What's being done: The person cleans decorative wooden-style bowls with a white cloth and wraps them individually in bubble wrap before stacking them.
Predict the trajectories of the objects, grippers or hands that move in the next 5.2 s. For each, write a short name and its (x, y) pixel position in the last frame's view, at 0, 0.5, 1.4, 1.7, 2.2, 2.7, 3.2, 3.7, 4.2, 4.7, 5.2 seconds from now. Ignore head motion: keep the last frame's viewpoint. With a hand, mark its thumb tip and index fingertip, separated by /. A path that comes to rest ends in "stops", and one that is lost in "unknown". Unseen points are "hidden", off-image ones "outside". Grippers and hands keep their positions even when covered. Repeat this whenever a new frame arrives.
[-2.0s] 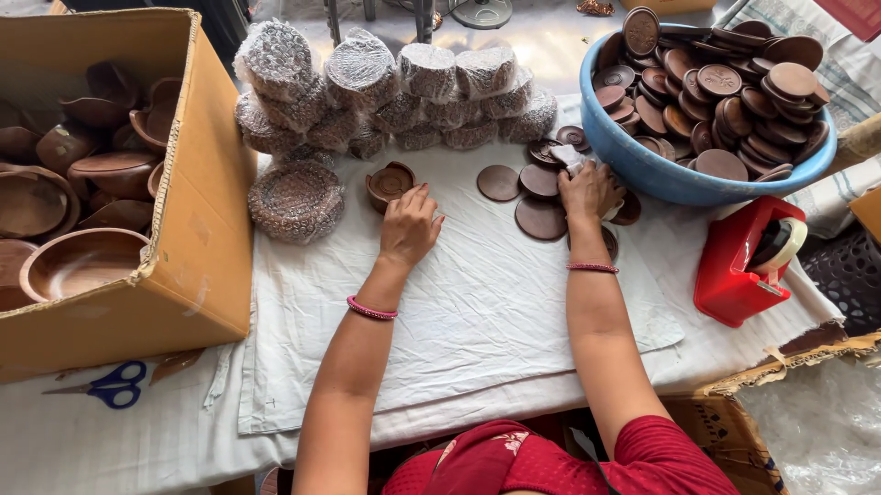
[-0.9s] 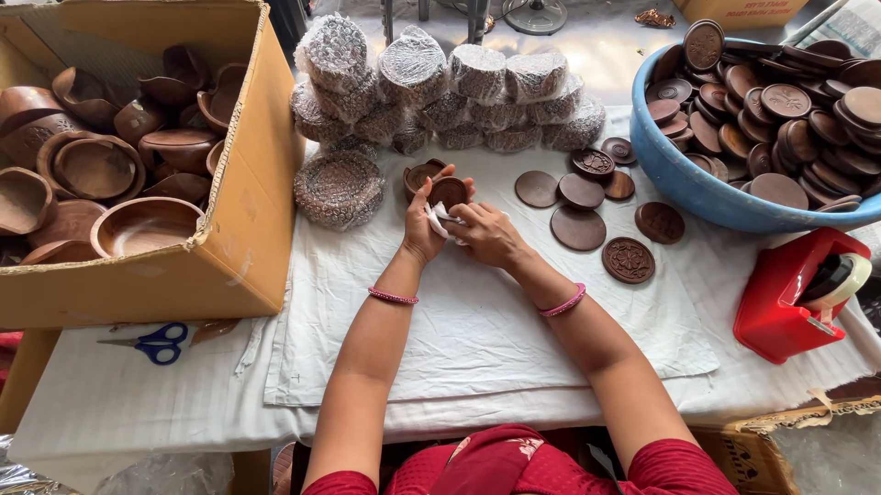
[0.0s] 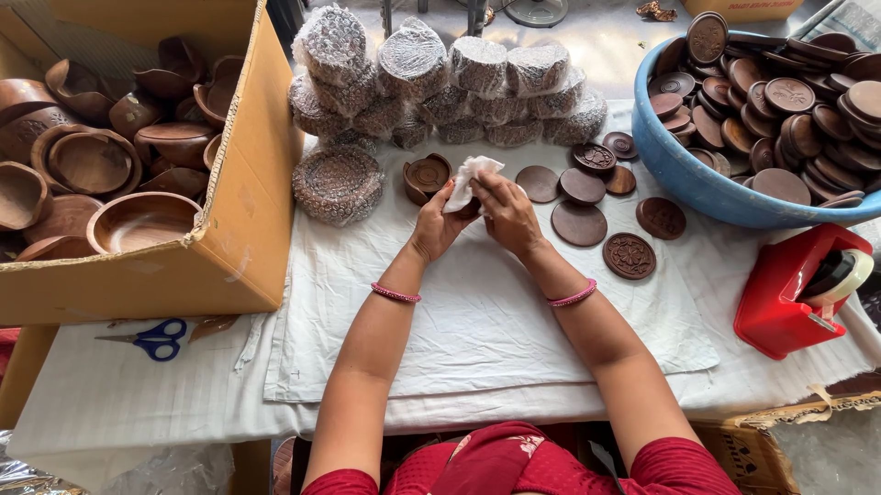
white cloth: (471, 182) (470, 193) (466, 196) (459, 229) (473, 190) (478, 183) (472, 191) (470, 191) (454, 205) (456, 202) (457, 197)
small carved wooden coaster: (464, 203) (448, 188) (449, 185) (449, 184) (468, 200) (461, 198) (460, 199) stops
left hand: (447, 181)/(471, 173) (422, 173)/(444, 156) (444, 180)/(466, 167) (426, 173)/(444, 153) (454, 181)/(475, 165) (447, 178)/(470, 164) (445, 179)/(475, 168) (436, 175)/(476, 170) (416, 174)/(464, 164) (432, 173)/(471, 168) (430, 173)/(471, 169)
right hand: (488, 204)/(473, 181) (482, 207)/(473, 197) (458, 228)/(452, 194) (457, 241)/(466, 229) (479, 189)/(484, 179) (478, 190)/(483, 176) (469, 201)/(475, 186) (476, 194)/(480, 186) (457, 213)/(454, 198) (457, 208)/(456, 197) (459, 205)/(459, 193)

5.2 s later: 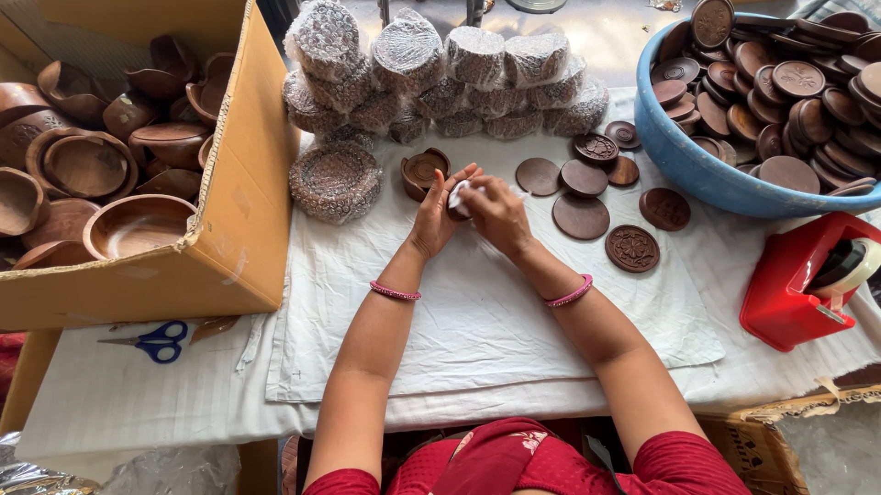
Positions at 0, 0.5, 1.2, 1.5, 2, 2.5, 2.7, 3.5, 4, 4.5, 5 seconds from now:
white cloth: (460, 195) (452, 206) (476, 204) (477, 209) (541, 195) (592, 199) stops
small carved wooden coaster: (457, 205) (449, 179) (445, 173) (444, 176) (479, 227) stops
bubble wrap sheet: hidden hidden hidden hidden hidden hidden hidden outside outside (733, 394) (615, 284)
left hand: (432, 171)/(473, 167) (444, 179)/(443, 152) (451, 182)/(425, 169) (457, 193)/(430, 155) (457, 202)/(408, 149) (485, 233)/(443, 156) (491, 239)/(454, 159) (495, 235)/(458, 157) (494, 202)/(465, 158) (676, 363)/(687, 328) (568, 231)/(568, 233)
right hand: (462, 203)/(462, 191) (455, 216)/(455, 204) (478, 203)/(481, 194) (478, 206)/(481, 198) (535, 181)/(561, 149) outside outside outside outside (649, 416)/(666, 392) (666, 335)/(669, 319)

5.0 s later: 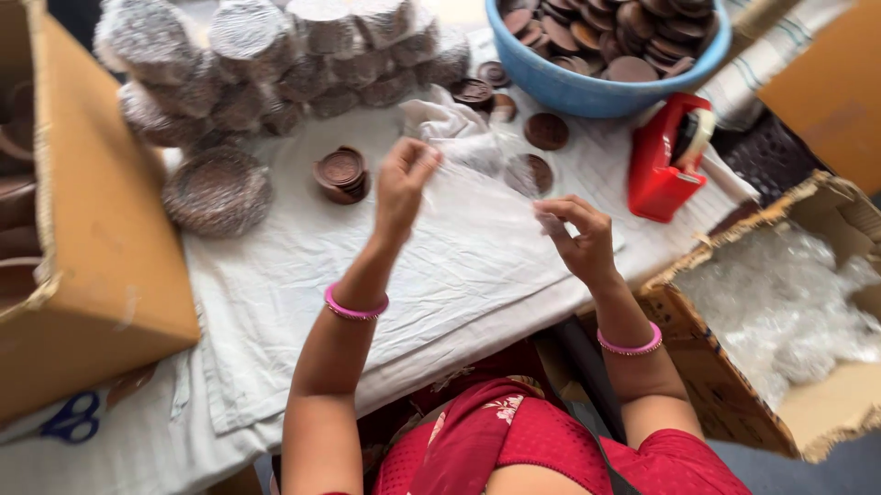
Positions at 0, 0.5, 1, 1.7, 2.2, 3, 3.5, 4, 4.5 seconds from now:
round wooden holder with coasters: (343, 176) (343, 176) (343, 176) (343, 176) (343, 176) (343, 176) (343, 176) (322, 170) hidden
bubble wrap sheet: (482, 186) (378, 153) (389, 142) (357, 125) (338, 148) (346, 172) (342, 171) (384, 117) (336, 140)
left hand: (434, 154)/(435, 157) (281, 149)/(281, 147) (344, 151)/(334, 135) (278, 125)/(251, 111) (276, 146)/(278, 133) (367, 206)/(313, 139) (319, 159)/(294, 138) (334, 166)/(311, 160) (263, 167)/(271, 154)
right hand: (538, 219)/(535, 205) (432, 84)/(421, 68) (428, 77)/(422, 17) (429, 61)/(399, 45) (375, 125)/(375, 99) (356, 199)/(342, 135) (367, 141)/(376, 109) (429, 68)/(435, 60) (336, 199)/(326, 198)

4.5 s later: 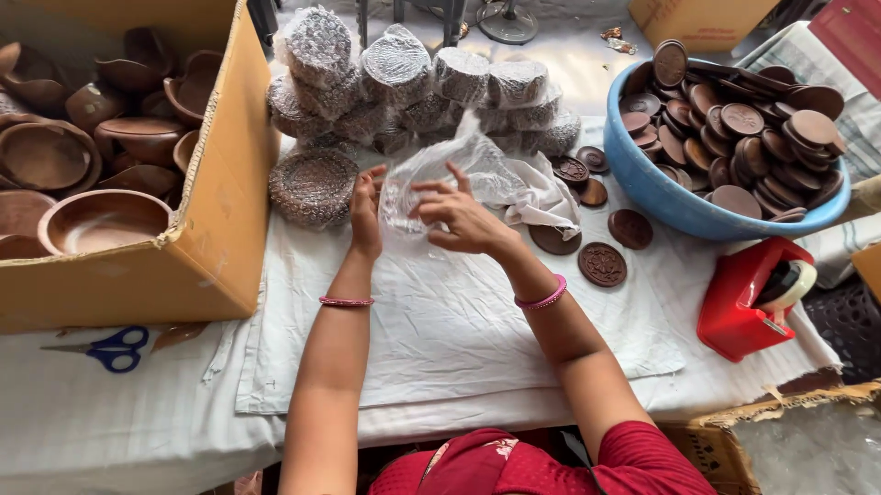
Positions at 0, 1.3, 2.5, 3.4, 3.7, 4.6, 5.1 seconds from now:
round wooden holder with coasters: hidden (444, 204) (442, 204) (456, 223) (457, 223) (451, 228) (451, 228)
bubble wrap sheet: (449, 179) (444, 197) (443, 204) (453, 233) (457, 226) (468, 228) (478, 222)
left hand: (375, 180)/(385, 171) (408, 196)/(421, 170) (458, 226)/(417, 173) (441, 218)/(432, 183) (465, 234)/(430, 200) (450, 195)/(431, 200) (477, 241)/(465, 231)
right hand: (428, 229)/(420, 225) (448, 207)/(454, 163) (451, 251)/(464, 171) (459, 230)/(475, 202) (475, 245)/(473, 194) (489, 219)/(499, 175) (504, 188)/(517, 182)

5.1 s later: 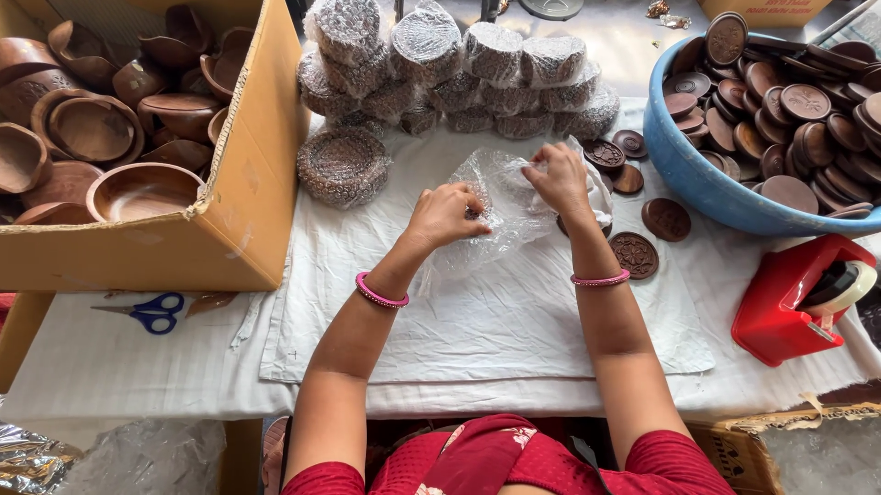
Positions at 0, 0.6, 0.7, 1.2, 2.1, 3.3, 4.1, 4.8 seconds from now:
round wooden holder with coasters: (468, 208) (468, 208) (468, 208) (455, 206) (451, 202) (464, 212) (468, 221) (466, 222)
bubble wrap sheet: (493, 206) (465, 223) (462, 221) (477, 218) (477, 196) (484, 203) (474, 198) (467, 200)
left hand: (491, 225)/(480, 215) (466, 209)/(460, 180) (456, 193)/(453, 172) (445, 182)/(417, 150) (452, 210)/(450, 193) (470, 195)/(456, 201) (474, 208)/(434, 182) (477, 207)/(457, 195)
right hand: (522, 171)/(537, 165) (468, 198)/(464, 199) (459, 209)/(460, 207) (468, 209)/(453, 207) (468, 224)/(474, 224) (495, 165)/(499, 148) (480, 181)/(474, 172) (475, 185)/(478, 172)

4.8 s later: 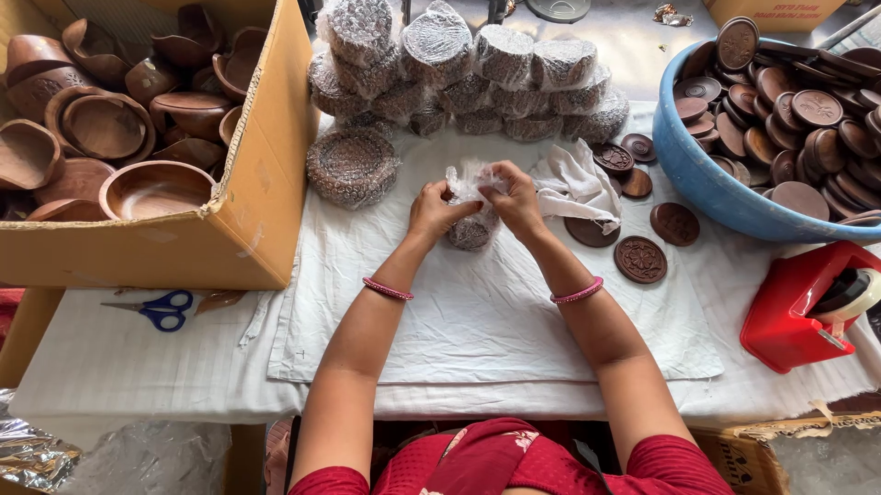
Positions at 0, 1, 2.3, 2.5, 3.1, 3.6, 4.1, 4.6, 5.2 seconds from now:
round wooden holder with coasters: (469, 224) (469, 225) (468, 214) (471, 204) (467, 199) (464, 201) (462, 207) (464, 198) (468, 193)
left hand: (481, 209)/(461, 197) (484, 203)/(453, 171) (482, 232)/(478, 183) (478, 220)/(471, 179) (471, 220)/(473, 187) (464, 213)/(455, 199) (477, 224)/(461, 172) (469, 219)/(473, 205) (483, 212)/(473, 210)
right hand: (478, 187)/(481, 174) (471, 199)/(472, 191) (478, 221)/(470, 211) (477, 216)/(469, 210) (484, 208)/(471, 201) (470, 216)/(477, 208) (475, 192)/(469, 184) (478, 225)/(471, 217) (479, 264)/(477, 250)

